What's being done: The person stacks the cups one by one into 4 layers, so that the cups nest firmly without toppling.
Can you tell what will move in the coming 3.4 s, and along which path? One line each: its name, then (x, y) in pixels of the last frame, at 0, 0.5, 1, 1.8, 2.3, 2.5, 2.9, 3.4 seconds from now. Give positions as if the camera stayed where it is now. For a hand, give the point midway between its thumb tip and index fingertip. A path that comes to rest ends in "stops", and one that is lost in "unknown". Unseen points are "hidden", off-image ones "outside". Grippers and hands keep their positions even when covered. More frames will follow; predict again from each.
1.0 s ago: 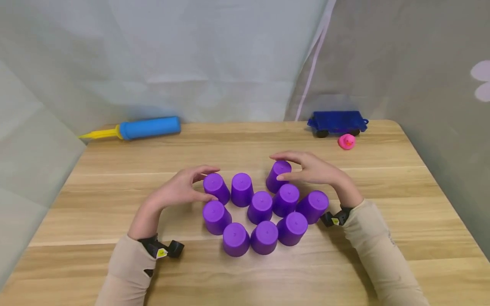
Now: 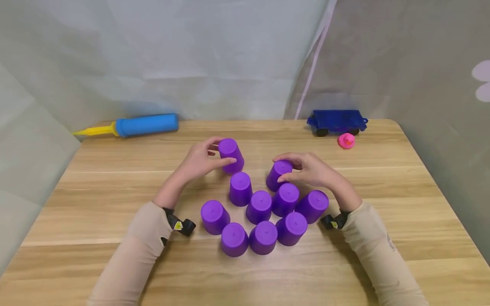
purple plastic cup: (231, 156) (225, 152) (222, 154) stops
left hand: (222, 151) (218, 145) (215, 149) (214, 151) (218, 142) (230, 164) (238, 184) (237, 185)
right hand: (268, 171) (269, 170) (268, 170) (269, 170) (269, 170) (268, 170) (269, 169) (264, 162)

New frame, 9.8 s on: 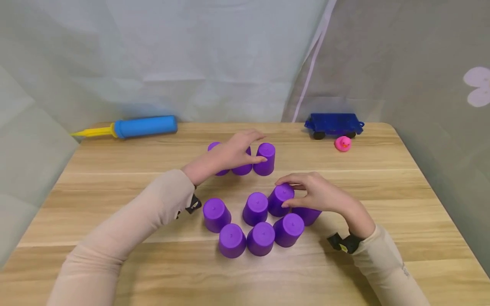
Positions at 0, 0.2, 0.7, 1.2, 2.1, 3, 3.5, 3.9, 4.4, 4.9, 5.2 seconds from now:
purple plastic cup: (280, 200) (280, 200) (282, 200) (282, 199) (290, 165) (287, 159) stops
purple plastic cup: (217, 215) (217, 215) (217, 215) (217, 215) (214, 215) (215, 216) (216, 215) (216, 215) (211, 210) (198, 178) (205, 160)
left hand: (259, 147) (249, 146) (213, 193) (205, 202) (205, 211) (206, 212) (207, 213) (206, 213) (200, 207) (188, 172) (195, 151)
right hand: (272, 196) (272, 196) (274, 196) (275, 195) (284, 159) (279, 152) (283, 148) (296, 155) (305, 182) (303, 205) (304, 205)

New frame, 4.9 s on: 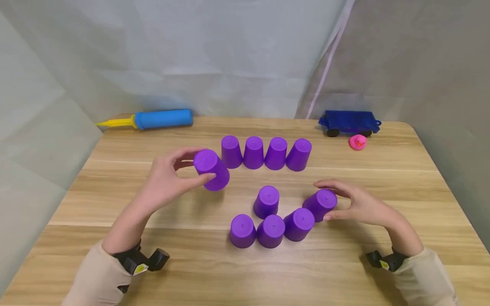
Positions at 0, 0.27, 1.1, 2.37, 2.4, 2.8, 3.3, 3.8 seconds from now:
purple plastic cup: (211, 169) (218, 152) (234, 128) (244, 130) stops
purple plastic cup: (320, 205) (320, 205) (321, 205) (321, 204) (321, 204) (321, 204) (322, 201) (321, 189)
left hand: (202, 163) (209, 143) (224, 118) (234, 124) (234, 124) (216, 126) (229, 166) (246, 202)
right hand: (312, 201) (314, 201) (314, 203) (314, 203) (314, 203) (315, 203) (316, 198) (310, 185)

